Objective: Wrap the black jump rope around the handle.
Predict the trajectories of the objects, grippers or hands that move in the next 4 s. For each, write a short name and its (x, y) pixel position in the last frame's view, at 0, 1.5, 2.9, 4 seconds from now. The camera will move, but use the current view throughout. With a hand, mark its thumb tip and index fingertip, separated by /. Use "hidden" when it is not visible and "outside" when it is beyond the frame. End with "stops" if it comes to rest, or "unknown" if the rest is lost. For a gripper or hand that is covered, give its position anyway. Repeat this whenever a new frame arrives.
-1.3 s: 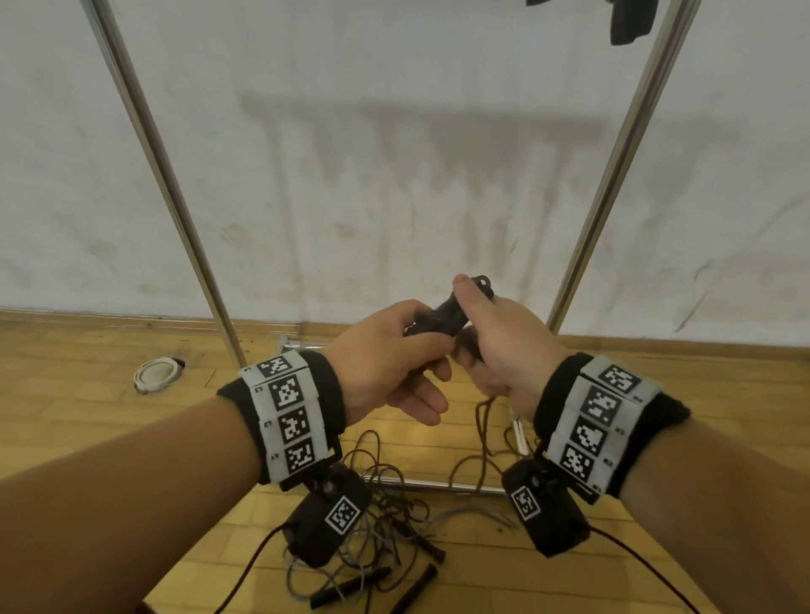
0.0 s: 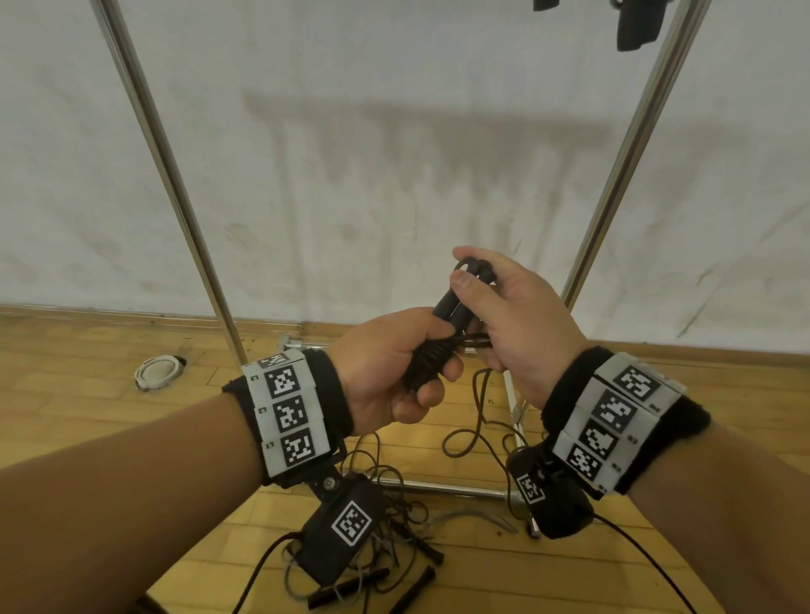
black jump rope: (445, 327) (414, 307) (429, 317) (434, 330)
left hand: (452, 327)/(467, 333) (426, 318)/(434, 302) (448, 309)/(460, 326) (452, 319)/(463, 348)
right hand: (457, 271)/(452, 249) (463, 343)/(444, 345) (453, 301)/(424, 297) (455, 288)/(433, 299)

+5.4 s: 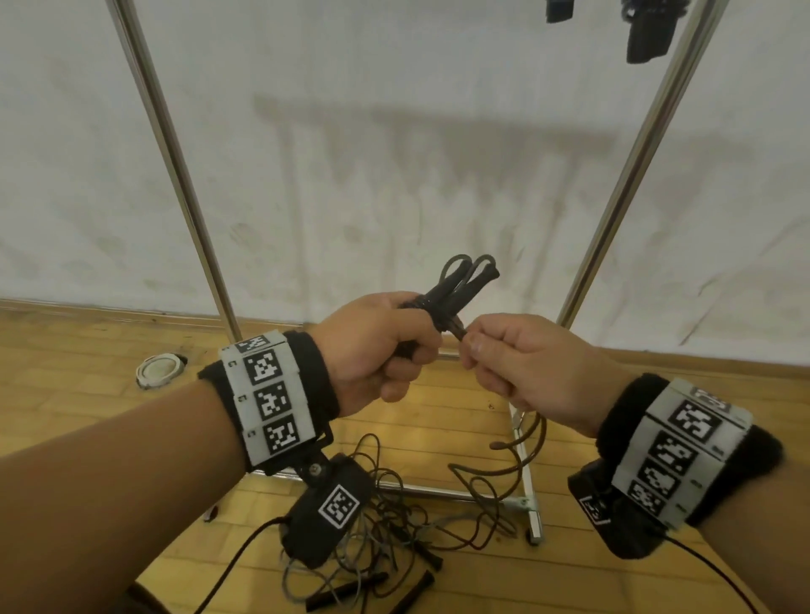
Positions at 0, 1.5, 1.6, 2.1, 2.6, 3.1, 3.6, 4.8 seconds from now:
black jump rope: (433, 313) (450, 428) (441, 407) (418, 345) (448, 425) (421, 348) (448, 395) (405, 350)
left hand: (441, 337)/(450, 324) (461, 451)/(449, 432) (444, 422)/(441, 410) (459, 351)/(454, 352) (455, 448)/(449, 435) (457, 313)/(450, 335) (463, 409)/(456, 401) (444, 338)/(436, 347)
right hand: (473, 337)/(466, 368) (469, 381)/(484, 395) (460, 378)/(475, 394) (452, 372)/(452, 393) (463, 375)/(475, 389) (463, 368)/(473, 396) (469, 375)/(481, 388) (458, 356)/(460, 379)

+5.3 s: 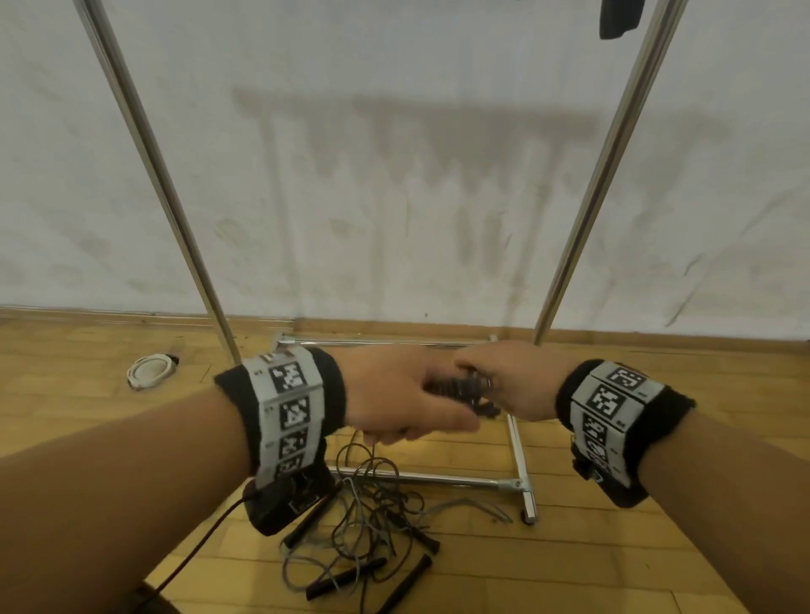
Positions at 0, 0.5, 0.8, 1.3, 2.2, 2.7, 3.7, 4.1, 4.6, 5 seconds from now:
black jump rope: (440, 386) (383, 341) (385, 355) (437, 391) (391, 346) (401, 353) (410, 340) (410, 332) (413, 339) (415, 342)
left hand: (477, 420)/(463, 427) (422, 321)/(424, 325) (446, 333)/(442, 344) (464, 417)/(443, 410) (431, 281)/(428, 333) (437, 299)/(441, 305) (412, 289)/(430, 294) (397, 284)/(416, 311) (413, 284)/(429, 319) (428, 285)/(435, 307)
right hand: (459, 380)/(462, 391) (422, 345)/(428, 370) (448, 360)/(464, 389) (444, 332)/(462, 349) (434, 352)/(442, 371) (471, 315)/(453, 324) (460, 323)/(444, 309) (446, 306)/(431, 313) (466, 302)/(448, 311) (465, 300)/(461, 331)

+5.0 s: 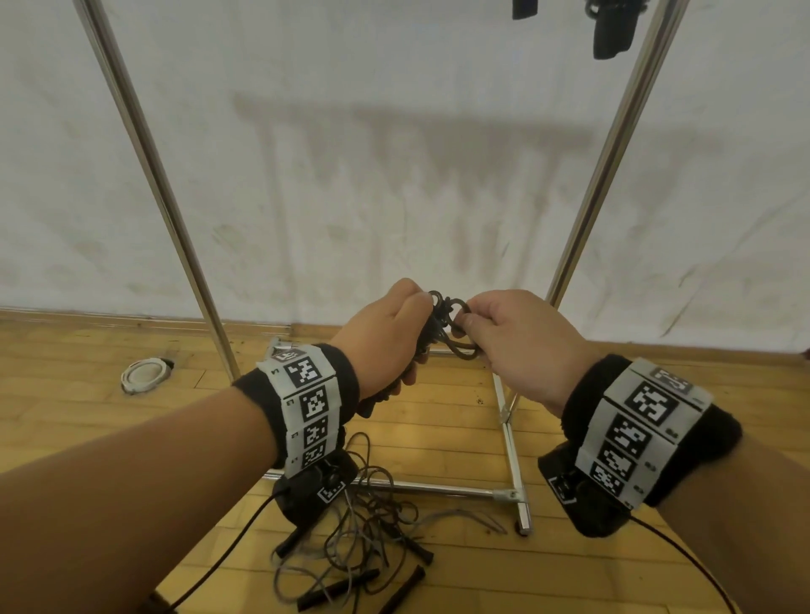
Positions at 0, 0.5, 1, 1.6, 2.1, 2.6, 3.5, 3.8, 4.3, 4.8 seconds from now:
black jump rope: (410, 352) (410, 351) (413, 353) (405, 362) (423, 368) (417, 356) (410, 377) (385, 345) (382, 355) (426, 394)
left hand: (423, 295)/(430, 317) (430, 290)/(433, 300) (436, 298)/(439, 306) (442, 337)/(430, 309) (434, 390)/(433, 348) (427, 368)/(430, 350) (439, 380)/(438, 367) (419, 302)/(417, 316) (415, 310)/(412, 326) (437, 420)/(424, 418)
right hand: (460, 311)/(456, 341) (465, 297)/(460, 317) (453, 305)/(427, 306) (499, 284)/(503, 268) (499, 286)/(510, 278) (450, 320)/(436, 349) (495, 316)/(493, 342) (440, 380)/(458, 410) (445, 407)/(472, 439) (418, 350)/(436, 386)

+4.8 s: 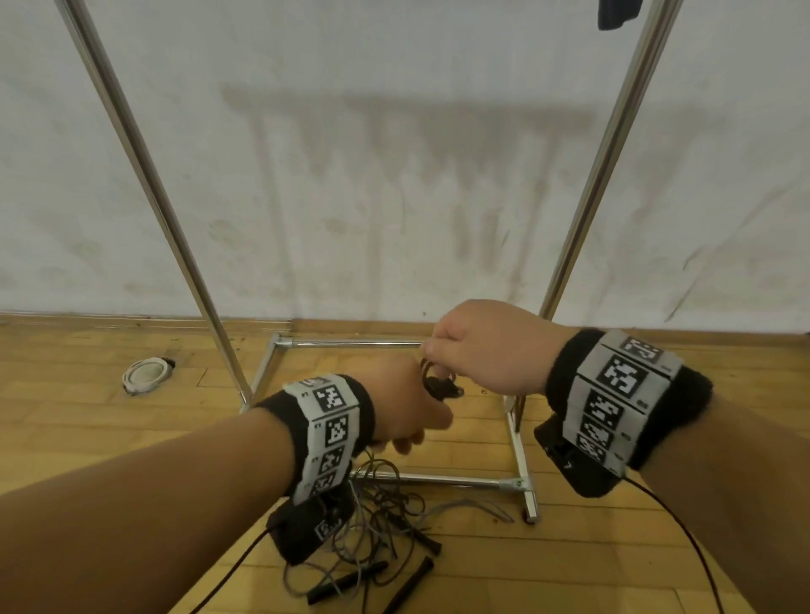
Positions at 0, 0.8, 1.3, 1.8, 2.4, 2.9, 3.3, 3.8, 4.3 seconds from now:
black jump rope: (430, 386) (463, 416) (411, 361) (411, 363) (426, 376) (390, 394) (419, 378) (416, 377) (414, 394)
left hand: (442, 412)/(429, 411) (465, 447)/(446, 434) (438, 361)/(434, 362) (448, 361)/(444, 354) (437, 402)/(421, 396) (438, 418)/(420, 419) (436, 408)/(418, 392) (441, 405)/(437, 382) (451, 428)/(450, 398)
right hand: (421, 342)/(440, 378) (455, 386)/(473, 395) (456, 318)/(449, 347) (470, 341)/(468, 355) (450, 342)/(440, 337) (434, 362)/(416, 357) (447, 334)/(430, 330) (450, 339)/(429, 339) (439, 363)/(416, 370)

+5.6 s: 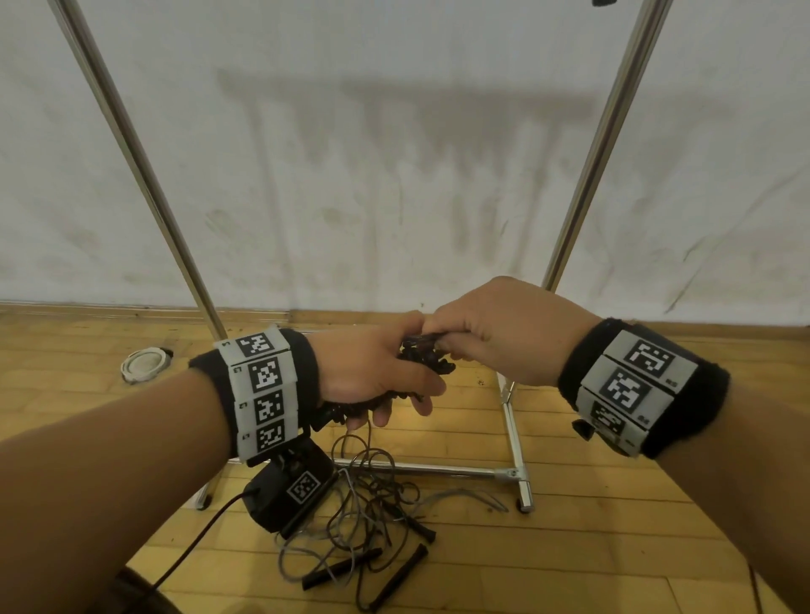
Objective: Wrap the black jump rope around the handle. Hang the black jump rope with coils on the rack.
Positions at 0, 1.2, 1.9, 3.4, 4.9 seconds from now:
black jump rope: (395, 380) (408, 346) (389, 356) (379, 365) (382, 332)
left hand: (440, 389)/(444, 352) (438, 353)/(421, 322) (441, 335)/(424, 312) (425, 325)/(438, 355) (403, 275)/(410, 277)
right hand: (432, 336)/(419, 349) (414, 344)/(426, 307) (442, 301)/(430, 295) (460, 290)/(442, 284) (431, 267)/(416, 264)

